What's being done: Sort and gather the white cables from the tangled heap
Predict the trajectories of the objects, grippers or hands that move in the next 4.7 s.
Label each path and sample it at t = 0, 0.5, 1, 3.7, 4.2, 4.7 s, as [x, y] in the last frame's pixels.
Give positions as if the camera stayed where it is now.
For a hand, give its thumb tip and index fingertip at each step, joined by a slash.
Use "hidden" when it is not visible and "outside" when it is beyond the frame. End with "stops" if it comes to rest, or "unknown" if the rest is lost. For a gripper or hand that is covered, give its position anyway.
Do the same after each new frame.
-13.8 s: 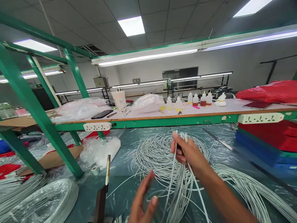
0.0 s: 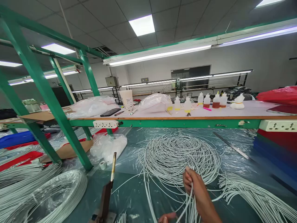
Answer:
bunch of white cables: [191, 189] [170, 207] [167, 204] [185, 197] [175, 189] [177, 197]
right hand: [185, 165]/[190, 180] [165, 214]/[167, 218] unknown

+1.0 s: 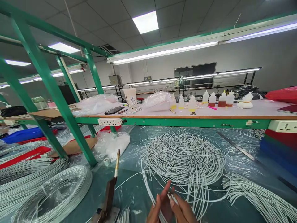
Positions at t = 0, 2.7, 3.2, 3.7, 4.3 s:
bunch of white cables: [171, 201] [189, 194] [179, 187] [180, 194] [175, 148]

